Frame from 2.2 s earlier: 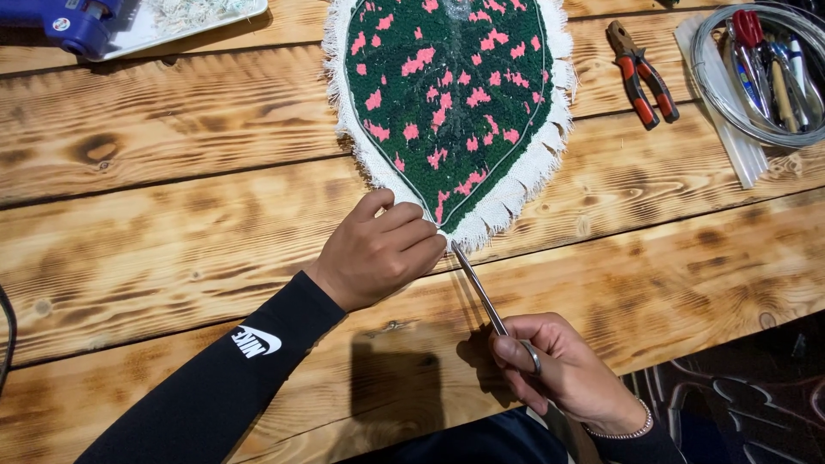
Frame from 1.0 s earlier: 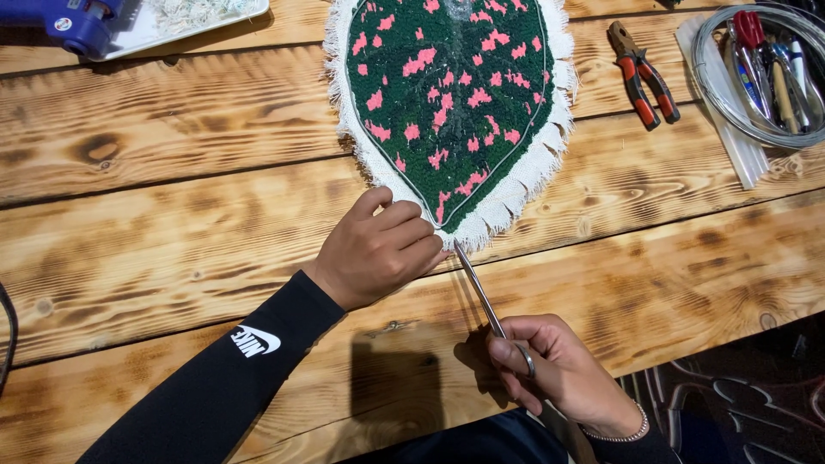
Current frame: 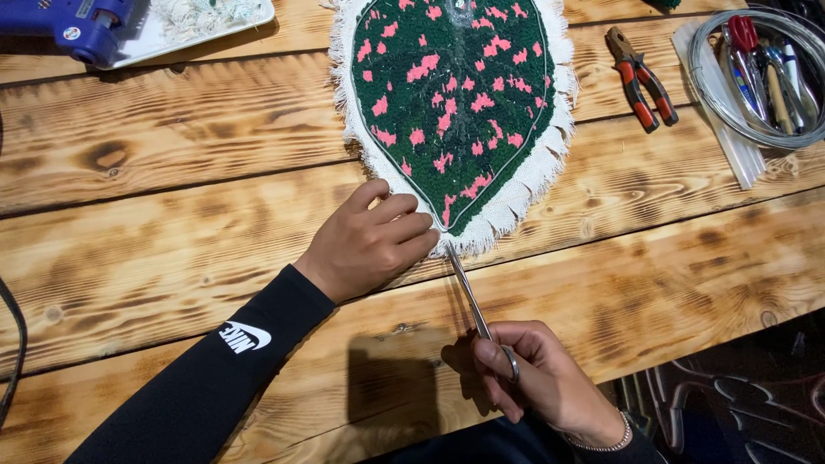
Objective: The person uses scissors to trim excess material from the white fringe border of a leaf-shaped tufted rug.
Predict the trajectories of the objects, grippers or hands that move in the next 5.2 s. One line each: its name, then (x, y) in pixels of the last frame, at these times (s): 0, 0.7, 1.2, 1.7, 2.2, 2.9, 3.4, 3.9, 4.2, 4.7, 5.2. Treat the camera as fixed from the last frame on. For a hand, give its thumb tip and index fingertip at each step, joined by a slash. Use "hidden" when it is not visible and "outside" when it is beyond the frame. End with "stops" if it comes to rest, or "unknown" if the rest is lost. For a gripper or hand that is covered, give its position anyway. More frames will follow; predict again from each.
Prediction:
silver metal scissors: (480, 320) (516, 311) (508, 310) stops
left hand: (422, 245)/(427, 235) (452, 251)/(458, 237) (450, 253)/(452, 243) (443, 250)/(450, 236) (445, 250)/(454, 239) (444, 252)/(450, 241) (445, 250)/(451, 241) (443, 250)/(449, 241) stops
right hand: (479, 341)/(484, 378) (527, 332)/(533, 367) (517, 333)/(527, 365) (513, 335)/(525, 366) (504, 333)/(516, 367) (501, 335)/(515, 366) (505, 331)/(523, 361) (501, 335)/(519, 362) (506, 332)/(522, 360) (515, 333)/(527, 359) (511, 334)/(528, 363)

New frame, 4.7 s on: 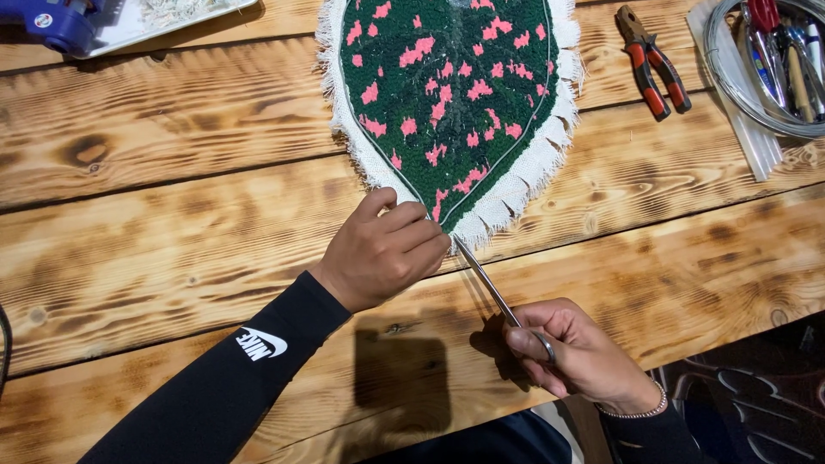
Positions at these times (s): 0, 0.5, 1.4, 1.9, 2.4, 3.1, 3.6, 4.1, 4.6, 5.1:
green and pink leaf-shaped rug with white fringe: (449, 82) (449, 84) (452, 84) (477, 70) (487, 76) (443, 13) (444, 39) (457, 22) stops
silver metal scissors: (504, 305) (501, 306) (537, 284) (608, 62) (615, 27) (656, 51) (647, 217) (644, 252) (644, 247) (642, 244)
left hand: (441, 251)/(439, 239) (442, 247)/(439, 237) (433, 235)/(418, 213) (367, 86)/(347, 53) (413, 127)/(405, 109) (525, 161)/(498, 153) (571, 189)/(574, 182) (583, 188)/(581, 185) (599, 188)/(608, 175) (598, 185)/(605, 177)
right hand: (512, 332)/(524, 359) (508, 333)/(525, 363) (536, 322)/(538, 345) (571, 109)/(587, 119) (580, 79)/(596, 84) (628, 99)/(641, 129) (640, 247)/(655, 277) (653, 286)/(665, 314) (649, 278)/(659, 305) (647, 277)/(652, 300)

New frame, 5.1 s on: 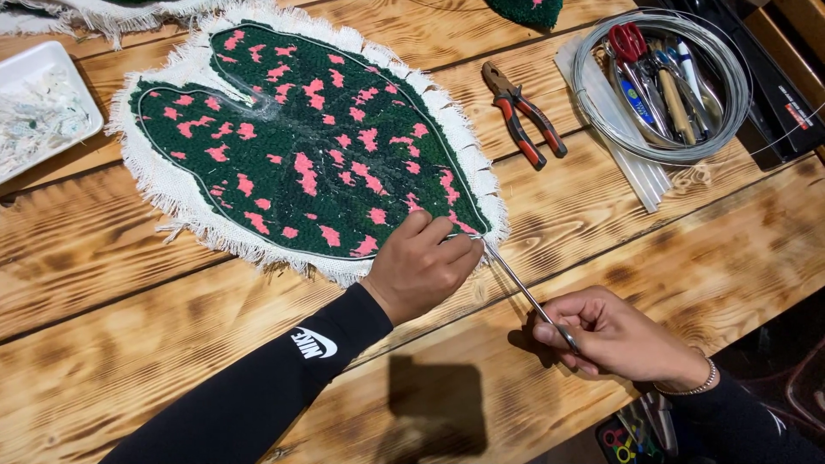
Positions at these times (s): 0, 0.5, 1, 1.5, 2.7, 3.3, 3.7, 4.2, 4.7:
silver metal scissors: (531, 299) (534, 301) (535, 301) (535, 298) (538, 295) (551, 301) (527, 306) stops
left hand: (469, 256)/(474, 246) (465, 257)/(475, 247) (465, 258)/(475, 249) (471, 266)/(477, 250) (474, 252)/(470, 238) (457, 276)/(456, 257) (442, 266)/(455, 250) (443, 264)/(454, 252) (457, 265)/(453, 254)
right hand: (540, 331)/(550, 354) (542, 328)/(560, 355) (543, 327)/(555, 354) (544, 325)/(563, 353) (544, 319)/(544, 345) (565, 325)/(578, 357) (539, 322)/(556, 356) (538, 325)/(563, 359) (537, 329)/(560, 362)

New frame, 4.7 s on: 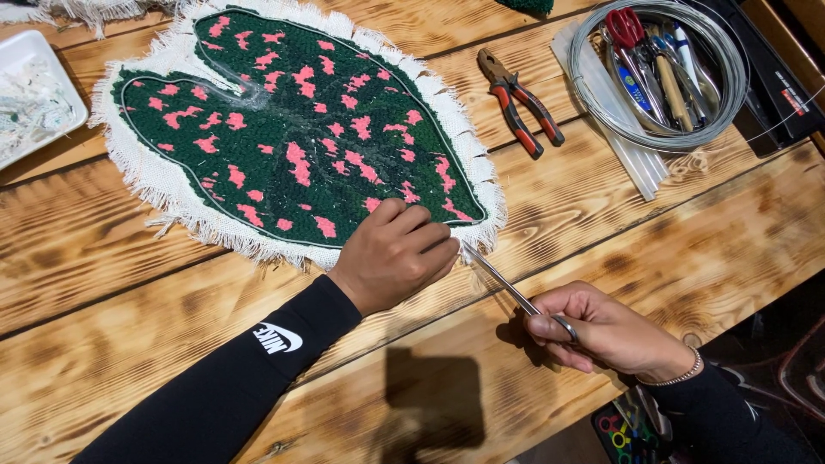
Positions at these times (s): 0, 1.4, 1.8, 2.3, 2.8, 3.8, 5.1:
silver metal scissors: (521, 299) (506, 293) (507, 294) (506, 292) (503, 292) (506, 293) (500, 314)
left hand: (452, 254)/(449, 244) (451, 255)/(451, 244) (452, 257)/(452, 244) (452, 257)/(453, 244) (451, 256)/(450, 245) (453, 257)/(450, 248) (422, 271)/(434, 257)
right hand: (531, 318)/(554, 350) (511, 316)/(535, 346) (511, 315)/(538, 349) (510, 315)/(532, 344) (509, 315)/(532, 344) (509, 307)/(535, 347) (511, 335)/(521, 368)

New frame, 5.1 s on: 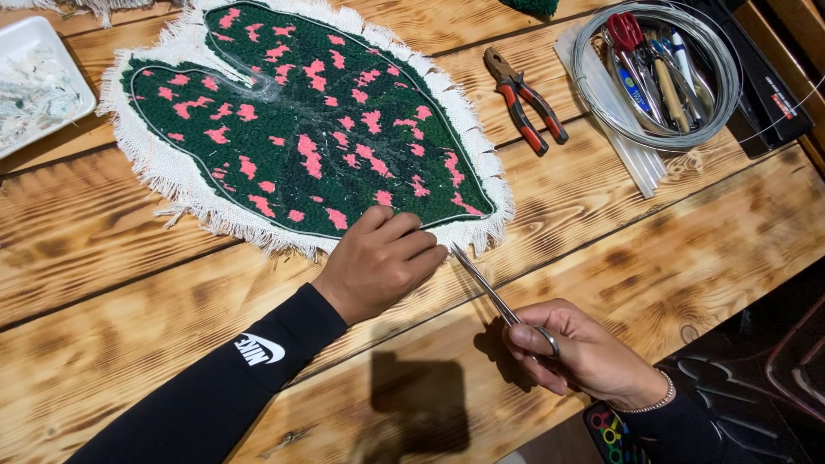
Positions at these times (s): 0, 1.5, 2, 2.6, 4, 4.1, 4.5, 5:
silver metal scissors: (504, 307) (489, 300) (483, 307) stops
right hand: (515, 327)/(524, 360) (496, 317)/(512, 353) (481, 328)/(491, 359) (485, 320)/(491, 357) (489, 317)/(505, 358) (487, 317)/(503, 357) (482, 322)/(494, 357) (482, 319)/(496, 355)

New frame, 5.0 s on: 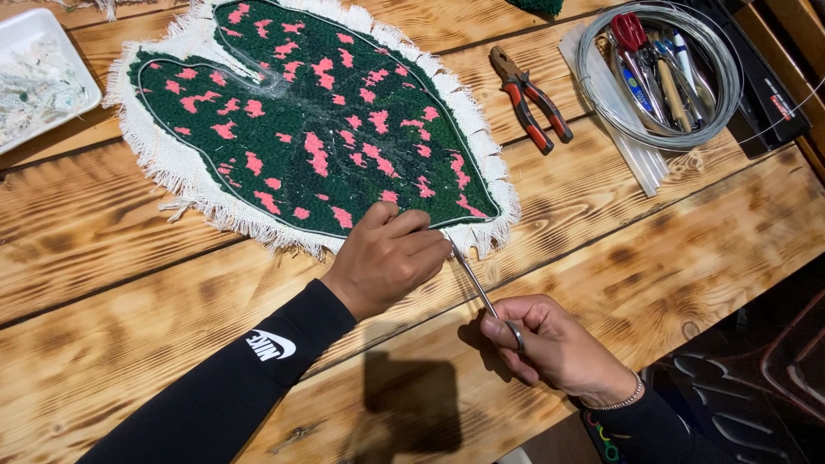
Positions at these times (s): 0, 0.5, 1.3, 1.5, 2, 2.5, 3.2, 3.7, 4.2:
green and pink leaf-shaped rug with white fringe: (317, 120) (317, 120) (318, 121) (318, 121) (318, 121) (318, 120) (319, 119) (334, 114) (330, 114)
silver metal scissors: (486, 299) (487, 298) (488, 298) (487, 297) (488, 298) (486, 297) (486, 297) (504, 286) (535, 260)
left hand: (441, 255)/(443, 248) (442, 256)/(442, 249) (442, 256)/(431, 256) (442, 256)/(431, 256) (440, 255)/(427, 257) (440, 256)/(427, 256) (440, 258)/(431, 253) (438, 257)/(433, 246) (444, 229)/(451, 221)
right hand: (487, 317)/(501, 353) (491, 315)/(505, 354) (491, 313)/(509, 353) (491, 314)/(507, 351) (492, 317)/(503, 350) (488, 318)/(500, 351) (487, 317)/(499, 350) (505, 298)/(520, 336) (548, 278)/(544, 314)

